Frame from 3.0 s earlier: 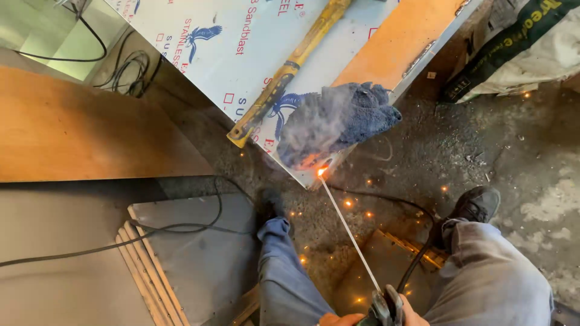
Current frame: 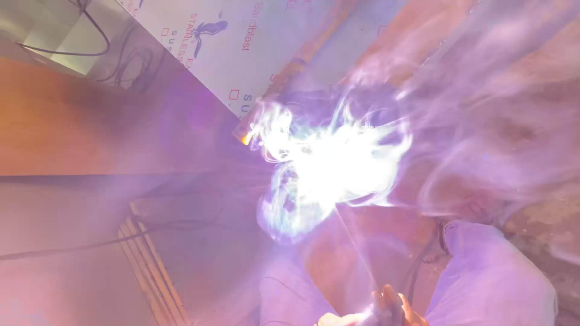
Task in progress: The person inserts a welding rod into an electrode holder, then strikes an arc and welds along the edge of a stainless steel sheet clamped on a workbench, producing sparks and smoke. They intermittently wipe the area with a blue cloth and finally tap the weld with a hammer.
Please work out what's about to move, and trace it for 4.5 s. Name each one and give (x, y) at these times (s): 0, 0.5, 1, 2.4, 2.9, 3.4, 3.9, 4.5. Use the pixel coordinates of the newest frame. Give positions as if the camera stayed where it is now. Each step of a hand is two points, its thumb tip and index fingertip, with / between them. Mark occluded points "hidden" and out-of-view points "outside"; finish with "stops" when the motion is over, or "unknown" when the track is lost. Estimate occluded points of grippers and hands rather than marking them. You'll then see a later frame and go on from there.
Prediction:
welding rod: hidden (350, 239) (351, 241) (349, 236) (349, 240) (357, 249) (353, 246) (348, 243)

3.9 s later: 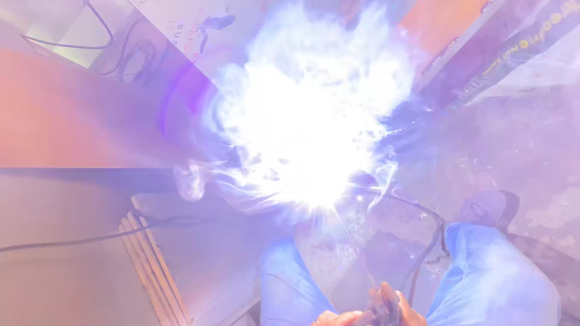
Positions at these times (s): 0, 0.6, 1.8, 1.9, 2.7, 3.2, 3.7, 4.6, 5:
black electrode holder: (382, 308) (381, 305) (385, 305) (388, 308) (424, 279) (420, 277) stops
welding rod: (355, 244) (351, 241) (355, 239) (355, 239) (422, 205) (418, 202) stops
blue cloth: (350, 117) (350, 117) (350, 117) (350, 117) (331, 159) (320, 165) (283, 159) (325, 174) (328, 173)
right hand: (385, 306)/(383, 289) (385, 303)/(385, 285) (397, 295)/(395, 284) (412, 291)/(401, 285) (420, 277)/(413, 276) (416, 275)/(409, 275) stops

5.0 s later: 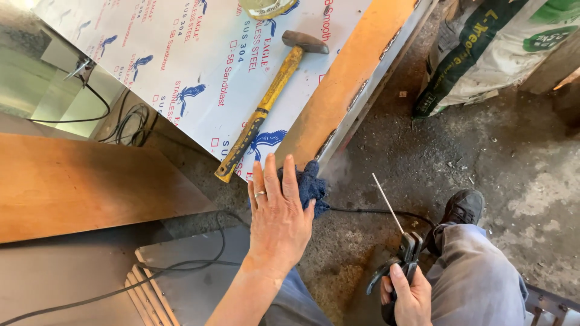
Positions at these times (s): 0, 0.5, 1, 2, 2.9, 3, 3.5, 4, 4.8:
blue cloth: (308, 188) (309, 186) (311, 188) (299, 186) (302, 195) (298, 194) (296, 181) (291, 187) (291, 187)
yellow-handled hammer: (267, 103) (267, 103) (267, 103) (267, 103) (267, 103) (267, 103) (267, 103) (267, 103) (264, 186)
left hand: (313, 204)/(285, 157) (313, 203)/(288, 161) (311, 206)/(293, 164) (296, 201)/(293, 160) (301, 213)/(302, 173) (293, 207)/(293, 170) (306, 185)/(295, 156) (270, 150)/(252, 133) (219, 249)/(221, 215)

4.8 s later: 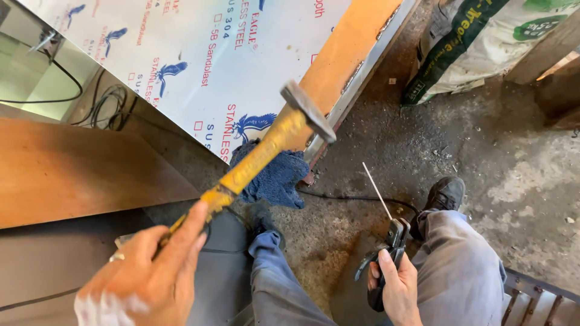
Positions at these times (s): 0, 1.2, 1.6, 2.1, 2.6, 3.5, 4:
black electrode holder: (388, 256) (388, 251) (422, 247) (485, 212) (500, 179) (471, 166) (464, 167)
welding rod: (377, 191) (375, 188) (441, 165) (534, 125) (553, 87) (513, 91) hidden
blue cloth: (274, 177) (274, 177) (274, 177) (269, 169) (282, 158) (187, 88) (268, 122)
yellow-handled hammer: (243, 174) (228, 78) (231, 84) stops
left hand: (197, 240)/(197, 206) (213, 125)/(203, 108) (266, 162)/(241, 131) (286, 157)/(268, 138) (293, 161)/(287, 140) outside (281, 174)/(260, 150)
right hand: (384, 253)/(380, 260) (384, 252)/(379, 254) (409, 251)/(405, 234) (507, 204)/(478, 197) (530, 168)/(494, 168) (507, 156)/(469, 161) (503, 155)/(466, 159)

